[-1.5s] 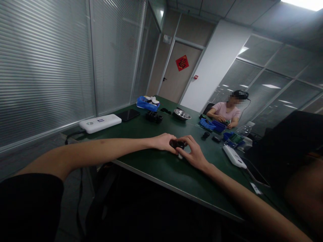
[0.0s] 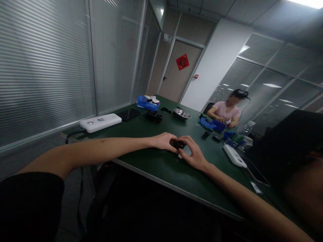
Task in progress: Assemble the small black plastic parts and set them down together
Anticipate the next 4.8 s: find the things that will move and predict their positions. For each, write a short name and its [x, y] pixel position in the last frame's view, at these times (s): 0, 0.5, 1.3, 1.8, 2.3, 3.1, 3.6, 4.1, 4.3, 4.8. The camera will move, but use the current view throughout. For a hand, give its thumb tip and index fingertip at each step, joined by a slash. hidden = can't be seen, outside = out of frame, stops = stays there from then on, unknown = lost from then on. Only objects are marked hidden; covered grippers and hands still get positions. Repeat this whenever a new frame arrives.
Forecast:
left hand: [178, 153]/[178, 146] [178, 153]/[177, 146] [178, 153]/[178, 146] [178, 153]/[178, 146] [178, 153]/[178, 147] [178, 153]/[178, 146] [177, 147]/[174, 140] stops
right hand: [179, 149]/[177, 141] [178, 149]/[178, 141] [179, 148]/[177, 141] [179, 148]/[177, 141] [180, 149]/[177, 142] [180, 149]/[178, 142] [183, 145]/[180, 140] [182, 144]/[184, 138] stops

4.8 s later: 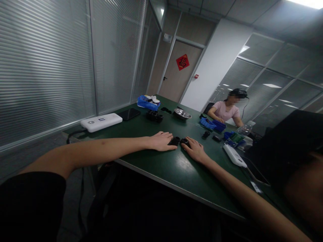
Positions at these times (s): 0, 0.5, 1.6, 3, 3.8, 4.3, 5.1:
black plastic assembly: [178, 141] [178, 141] [176, 139] [162, 119] stops
black plastic housing: [206, 135] [206, 135] [206, 135] [206, 135] [206, 135] [207, 136] [175, 143]
left hand: [178, 148]/[175, 139] [178, 148]/[174, 139] [181, 142]/[185, 134] [171, 135]/[168, 130] [172, 138]/[169, 132] [172, 138]/[169, 132] [180, 152]/[176, 144]
right hand: [182, 144]/[184, 138] [184, 144]/[183, 139] [186, 143]/[183, 131] [187, 142]/[182, 138] [205, 139]/[210, 131] [207, 139]/[208, 135] [178, 145]/[180, 142]

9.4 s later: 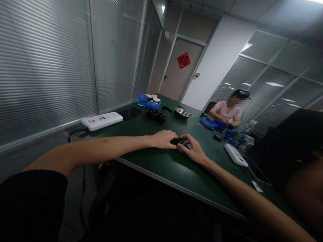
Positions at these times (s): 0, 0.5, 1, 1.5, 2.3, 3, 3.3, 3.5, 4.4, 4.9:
small flat black plastic piece: hidden hidden hidden hidden hidden hidden hidden [168, 130] [173, 141] [172, 141]
left hand: [179, 148]/[177, 143] [180, 148]/[177, 143] [180, 148]/[177, 142] [179, 148]/[178, 142] [175, 138]/[175, 131] [171, 129]/[168, 123] [170, 128]/[168, 124] [171, 133]/[172, 130] [178, 148]/[180, 146] [178, 148]/[179, 146]

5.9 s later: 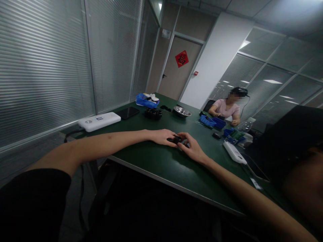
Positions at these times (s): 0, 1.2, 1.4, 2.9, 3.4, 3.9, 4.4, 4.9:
left hand: [177, 147]/[179, 145] [176, 147]/[179, 145] [176, 147]/[179, 145] [174, 143]/[184, 137] stops

